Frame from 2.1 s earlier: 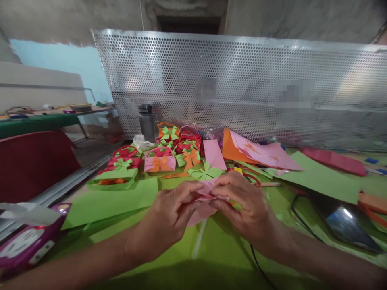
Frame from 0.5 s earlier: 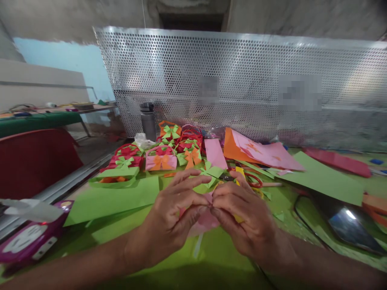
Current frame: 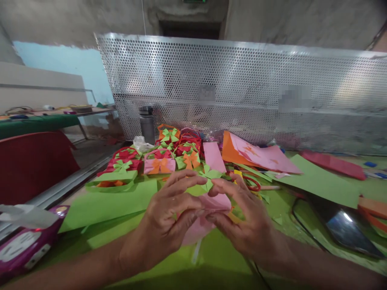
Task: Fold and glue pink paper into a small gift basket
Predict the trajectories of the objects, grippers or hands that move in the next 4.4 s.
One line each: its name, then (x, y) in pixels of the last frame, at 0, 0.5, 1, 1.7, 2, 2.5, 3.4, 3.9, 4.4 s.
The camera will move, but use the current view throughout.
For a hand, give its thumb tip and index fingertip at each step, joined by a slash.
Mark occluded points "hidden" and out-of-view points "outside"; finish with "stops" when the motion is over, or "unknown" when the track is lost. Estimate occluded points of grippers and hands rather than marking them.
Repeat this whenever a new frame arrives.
folded pink paper: (204, 216) (203, 207) (202, 209) (211, 198) (226, 198) (225, 203) (220, 202) (215, 198) (207, 167)
left hand: (198, 205)/(208, 210) (195, 195)/(201, 200) (193, 195)/(199, 199) (203, 177)/(208, 185) (227, 172)/(235, 182) (224, 179)/(231, 187) (221, 177)/(222, 185) (215, 170)/(219, 179) (191, 152)/(195, 142)
right hand: (211, 213)/(212, 187) (227, 191)/(225, 200) (228, 188)/(233, 207) (248, 190)/(239, 188) (235, 189)/(237, 178) (232, 183)/(232, 191) (237, 182)/(225, 185) (235, 178)/(231, 185) (242, 174)/(241, 160)

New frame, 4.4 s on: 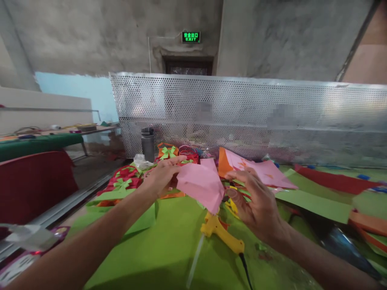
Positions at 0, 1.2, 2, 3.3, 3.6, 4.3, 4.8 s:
folded pink paper: (201, 184) (216, 205) (206, 194) (203, 228) (201, 231) (200, 235) (200, 234)
left hand: (186, 170)/(190, 161) (195, 174)/(195, 180) (210, 190)/(205, 192) (201, 213)/(204, 205) (204, 211)/(203, 217) (204, 211)/(199, 223) (202, 216)/(196, 222)
right hand: (229, 190)/(227, 178) (229, 191)/(221, 190) (222, 219)/(214, 216) (207, 212)/(210, 216) (205, 217)/(211, 225) (203, 222)/(208, 233) (203, 222)/(207, 233)

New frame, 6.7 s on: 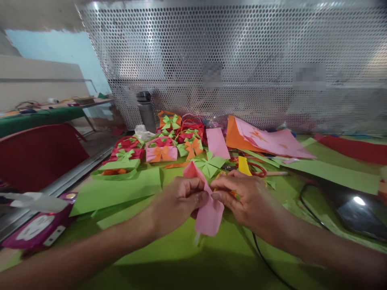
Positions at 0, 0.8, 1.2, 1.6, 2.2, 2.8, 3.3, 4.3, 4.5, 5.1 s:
folded pink paper: (207, 205) (211, 199) (209, 202) (208, 199) (208, 201) (208, 207) (208, 213) (214, 207) (212, 215) (212, 205)
left hand: (216, 195)/(213, 201) (221, 212)/(216, 216) (218, 203)/(215, 207) (215, 201)/(214, 204) (215, 197)/(212, 202) (213, 196)/(209, 202) (207, 191)/(214, 187) (203, 189)/(212, 193) (201, 192)/(211, 199) (206, 189)/(209, 196)
right hand: (214, 192)/(210, 196) (220, 188)/(219, 196) (219, 190)/(221, 201) (220, 194)/(220, 206) (215, 201)/(221, 205) (216, 194)/(222, 206) (217, 197)/(222, 211) (220, 194)/(214, 201) (217, 198)/(212, 203) (223, 190)/(216, 196)

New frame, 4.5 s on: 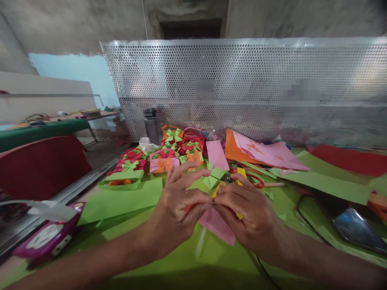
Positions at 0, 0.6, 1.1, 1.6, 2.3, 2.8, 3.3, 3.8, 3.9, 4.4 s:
folded pink paper: (214, 220) (214, 211) (205, 182) (194, 169) (200, 189) (195, 198) (193, 193) (197, 188) (202, 190) (206, 187)
yellow hot glue gun: (219, 192) (219, 192) (219, 192) (222, 201) (261, 158) (239, 179) (232, 181) (225, 187) (224, 187) (225, 183)
left hand: (204, 199)/(213, 205) (209, 196)/(212, 203) (196, 174)/(199, 178) (185, 163)/(188, 163) (195, 177)/(199, 179) (191, 180)/(197, 184) (185, 175)/(191, 182) (179, 174)/(186, 182) (181, 176)/(188, 183) (200, 182)/(198, 184)
right hand: (218, 205)/(214, 209) (223, 197)/(217, 203) (233, 173)/(228, 177) (228, 211)/(222, 187) (243, 175)/(240, 170) (228, 196)/(227, 190) (224, 198)/(223, 194) (221, 202)/(217, 197) (220, 204)/(216, 197) (219, 199)/(212, 194)

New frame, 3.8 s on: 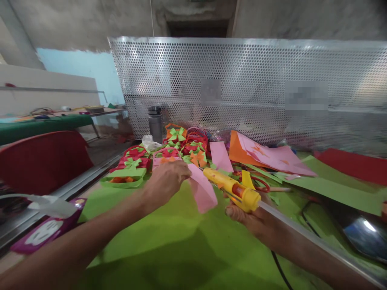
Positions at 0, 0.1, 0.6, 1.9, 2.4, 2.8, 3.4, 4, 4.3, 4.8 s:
folded pink paper: (202, 189) (207, 191) (211, 189) (208, 193) (213, 201) (214, 199) (197, 175) (182, 159) (182, 159) (185, 170)
yellow hot glue gun: (233, 189) (233, 190) (234, 186) (272, 156) (237, 180) (240, 177) (237, 187) (230, 195) stops
left hand: (183, 174)/(190, 182) (185, 176)/(193, 184) (205, 184)/(203, 185) (201, 178)/(191, 177) (208, 184)/(200, 184) (208, 190)/(208, 191) (193, 170)/(196, 166) (194, 169)/(195, 161) (194, 170)/(197, 162) (194, 171)/(197, 166)
right hand: (228, 206)/(224, 200) (227, 207)/(223, 200) (227, 202)/(218, 196) (245, 171)/(249, 168) (224, 194)/(227, 193) (222, 191)/(224, 192) (227, 197)/(228, 193) (226, 203)/(227, 203) (225, 199)/(227, 202) (228, 201)/(229, 203)

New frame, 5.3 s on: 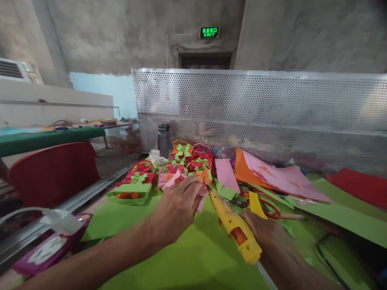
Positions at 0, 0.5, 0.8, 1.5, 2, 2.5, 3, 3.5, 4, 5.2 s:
folded pink paper: (186, 184) (181, 181) (181, 182) (182, 182) (182, 181) (189, 186) (211, 200) (224, 219) (234, 241) (243, 265)
yellow hot glue gun: (235, 226) (234, 226) (235, 226) (234, 227) (234, 227) (233, 211) (223, 236) (234, 249) (234, 249) hidden
left hand: (204, 193)/(205, 189) (203, 193)/(204, 188) (204, 192)/(206, 189) (205, 194)/(206, 190) (205, 195)/(206, 189) (202, 189)/(201, 185) (201, 188)/(202, 192) (213, 206)/(214, 211) (224, 223)/(223, 229) (232, 233)/(237, 239)
right hand: (239, 225)/(240, 232) (241, 225)/(243, 234) (238, 225)/(244, 235) (241, 230)/(244, 239) (239, 228)/(246, 239) (246, 224)/(238, 206) (235, 244)/(223, 217) (245, 210)/(243, 211) (238, 231)/(237, 232) (242, 233)/(241, 243)

